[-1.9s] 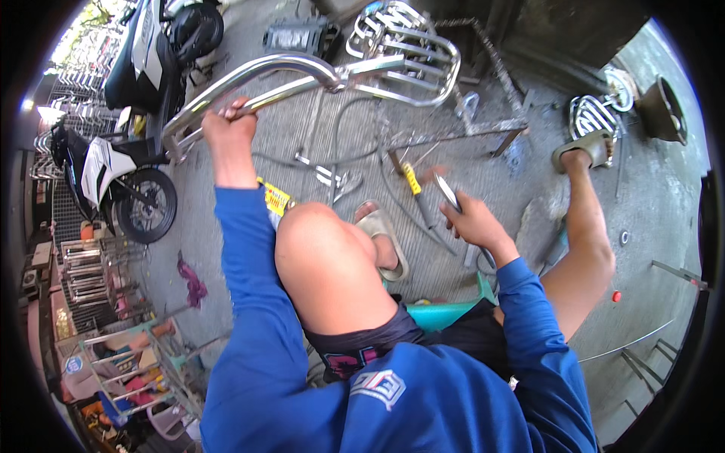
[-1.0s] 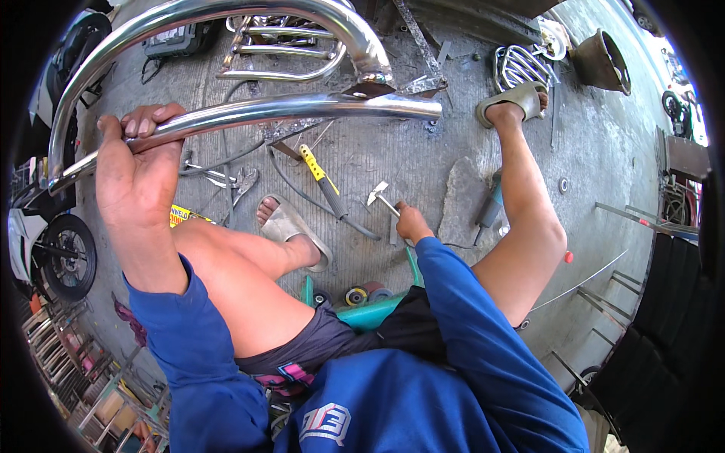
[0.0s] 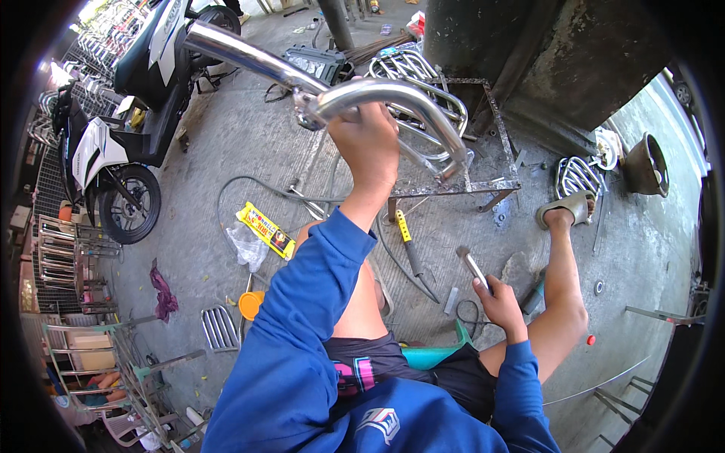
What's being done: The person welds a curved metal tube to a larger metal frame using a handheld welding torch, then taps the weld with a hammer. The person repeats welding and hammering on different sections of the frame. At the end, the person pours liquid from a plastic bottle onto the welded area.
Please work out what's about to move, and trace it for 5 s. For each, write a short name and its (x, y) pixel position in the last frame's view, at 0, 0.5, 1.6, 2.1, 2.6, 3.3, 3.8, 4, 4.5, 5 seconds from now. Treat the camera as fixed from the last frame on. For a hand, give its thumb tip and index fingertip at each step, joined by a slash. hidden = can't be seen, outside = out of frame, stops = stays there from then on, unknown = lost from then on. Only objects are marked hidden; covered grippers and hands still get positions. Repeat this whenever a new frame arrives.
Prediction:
chrome curved tube frame: (351, 104) (370, 108) (437, 185) (453, 238) (388, 231) (363, 204) (382, 226) (382, 220) (368, 176) (369, 186)
metal chipping hammer: (476, 272) (474, 224) (576, 196) (551, 243) (538, 245) (540, 252) (517, 253) (511, 250) (452, 225) (455, 215)
left hand: (365, 82)/(379, 100) (386, 72)/(390, 104) (463, 127)/(423, 84) (439, 114)/(440, 135) (398, 127)/(395, 145) (382, 140)/(371, 144) (355, 114)/(364, 140) (346, 110)/(359, 132) (335, 117)/(348, 129) (334, 135)/(341, 145)
right hand: (478, 283)/(486, 291) (455, 273)/(451, 261) (517, 208)/(544, 211) (532, 220)/(541, 226) (518, 233)/(519, 231) (520, 260)/(519, 266) (514, 272)/(500, 286) (507, 267)/(491, 281) (457, 232)/(450, 241) (445, 224)/(447, 219)

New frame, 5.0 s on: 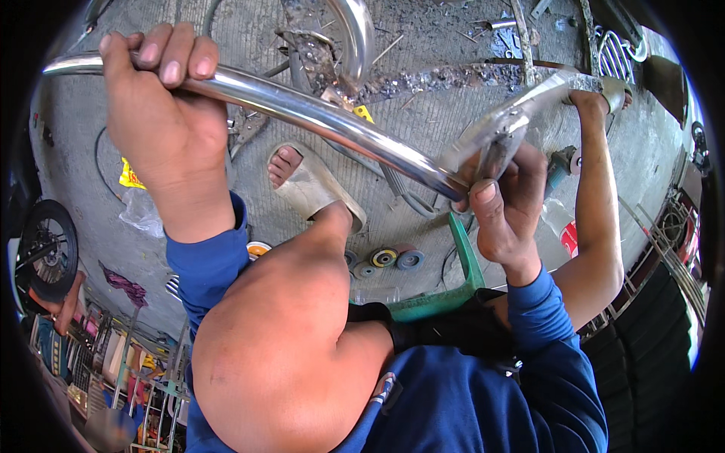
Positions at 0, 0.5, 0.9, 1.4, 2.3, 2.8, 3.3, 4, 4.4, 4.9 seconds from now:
chrome curved tube frame: (255, 93) (247, 121) (243, 111) (238, 109) (234, 109) (232, 109) (234, 107) (227, 117) (234, 117) (217, 126)
metal chipping hammer: (498, 153) (472, 213) (477, 185) (505, 201) (408, 157) (418, 153) (419, 167) (459, 138) stops
yellow welding electrode holder: (365, 117) (365, 117) (365, 117) (365, 117) (365, 117) (365, 117) (365, 117) (365, 117) (348, 111) (384, 118)
left hand: (113, 39)/(136, 46) (118, 42)/(135, 55) (128, 33)/(140, 48) (130, 32)/(139, 54) unknown
right hand: (483, 189)/(473, 145) (452, 195)/(460, 163) (455, 195)/(448, 152) (453, 189)/(465, 150) (447, 176)/(430, 141) (445, 172)/(431, 138) (447, 172)/(433, 141) (405, 155)/(423, 133) (358, 161)/(376, 130) (386, 170)/(400, 161)

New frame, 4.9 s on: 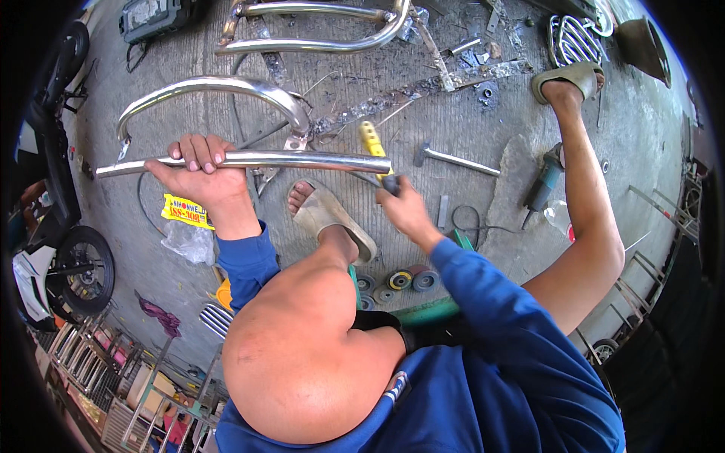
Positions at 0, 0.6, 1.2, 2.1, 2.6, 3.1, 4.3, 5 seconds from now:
yellow welding electrode holder: (375, 151) (533, 202) (527, 190) (446, 185) (439, 186) stops
left hand: (145, 166)/(178, 156) (148, 156)/(179, 148) (156, 153)/(184, 147) (165, 138)/(189, 136) stops
right hand: (382, 193)/(396, 185) (509, 251)/(550, 200) (517, 234)/(541, 188) (458, 258)/(471, 175) (453, 261)/(464, 179) (447, 262)/(459, 178) stops

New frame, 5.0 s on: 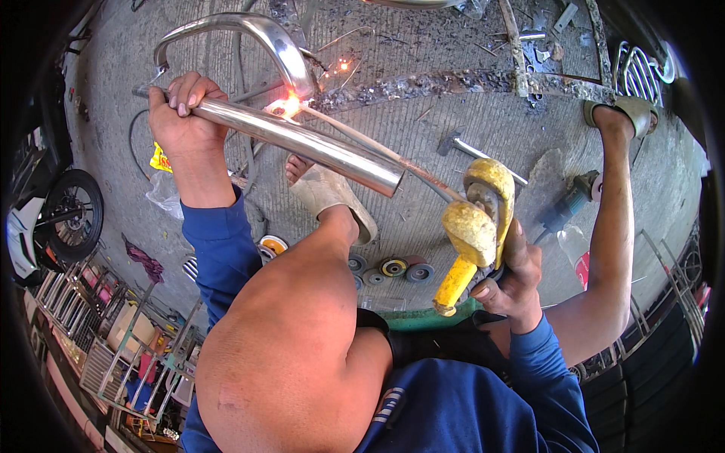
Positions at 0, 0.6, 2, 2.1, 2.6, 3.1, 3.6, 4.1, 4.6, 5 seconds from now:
chrome curved tube frame: (236, 116) (235, 114) (236, 117) (236, 117) (227, 118) (229, 120) (231, 118) (233, 118) (241, 111) (252, 89)
yellow welding electrode holder: (476, 232) (472, 226) (531, 223) (528, 223) (481, 242) (458, 247) (455, 239) (506, 242) (535, 264) (486, 359)
left hand: (149, 91)/(168, 94) (154, 87)/(169, 96) (145, 93)/(163, 94) (142, 93)/(161, 94) (107, 103)/(137, 101) (95, 112)/(129, 102) (99, 102)/(130, 101) (111, 102)/(141, 96) (141, 95)/(165, 92) (160, 85)/(178, 89)
right hand: (456, 299)/(497, 211) (452, 292)/(491, 206) (498, 284)/(501, 230) (498, 284)/(502, 227) (465, 299)/(510, 218) (451, 303)/(496, 227) (450, 299)/(497, 221) (475, 294)/(507, 230) (500, 294)/(531, 221) (480, 268)/(494, 245)

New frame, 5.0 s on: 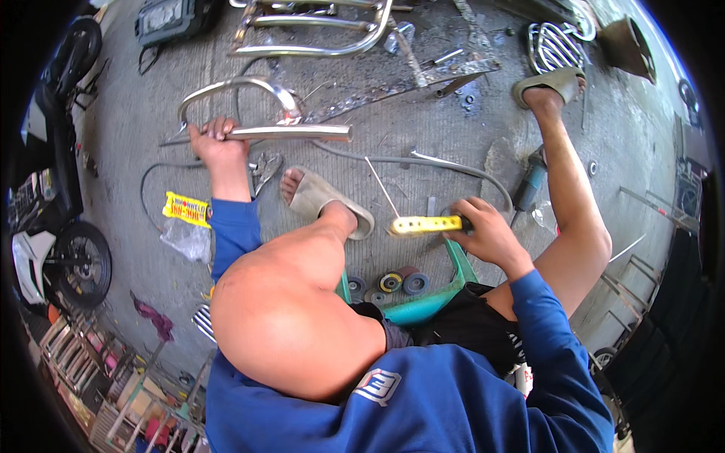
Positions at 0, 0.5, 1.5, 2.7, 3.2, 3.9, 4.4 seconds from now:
chrome curved tube frame: (255, 133) (260, 140) (264, 140) (261, 133) (261, 135) (259, 128) (265, 144)
metal chipping hammer: (439, 161) (439, 161) (437, 173) (357, 117) (352, 114) (351, 105) (375, 122)
yellow welding electrode holder: (436, 224) (342, 123) (324, 130) stops
left hand: (186, 128)/(203, 130) (188, 117)/(203, 126) (190, 116)/(207, 123) (188, 105)/(203, 111) (192, 109)/(205, 115) (192, 107)/(207, 111) (196, 115)/(211, 119)
right hand: (451, 234)/(456, 212) (368, 167)/(369, 144) (446, 193)/(455, 178) (410, 138)/(385, 113) (403, 134)/(380, 111) (402, 127)/(379, 103) (403, 142)/(380, 116)

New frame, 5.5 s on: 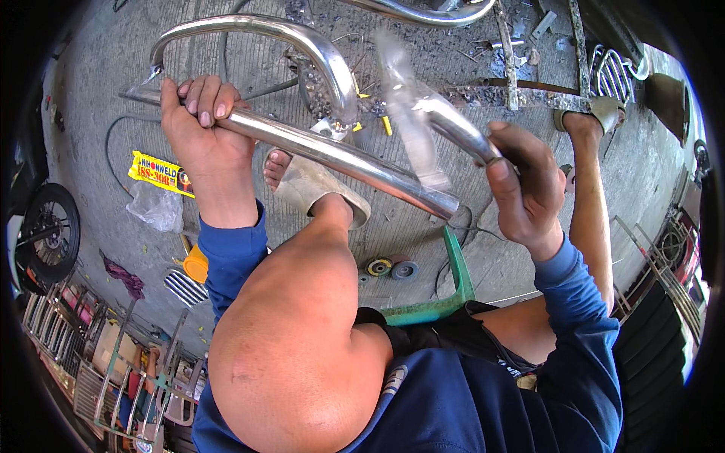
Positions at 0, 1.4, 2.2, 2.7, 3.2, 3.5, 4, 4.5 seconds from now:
chrome curved tube frame: (261, 128) (262, 128) (258, 144) (263, 132) (256, 132) (256, 130) (256, 130) (254, 124)
metal chipping hammer: (451, 122) (409, 143) (470, 158) stops
yellow welding electrode holder: (362, 119) (362, 119) (359, 118) (456, 254) (522, 253) (496, 268) (487, 257) (484, 252)
left hand: (166, 82)/(182, 92) (167, 81)/(181, 93) (144, 111)/(163, 131) (176, 92)/(185, 110) (164, 92)/(184, 100) (164, 87)/(185, 98) (165, 85)/(184, 96) (166, 83)/(182, 107)
right hand: (489, 169)/(488, 131) (449, 176)/(455, 142) (348, 145)/(373, 124) (470, 274)/(485, 247) (527, 284)/(510, 255) (511, 287)/(500, 254) (503, 281)/(495, 248) (501, 282)/(492, 247)

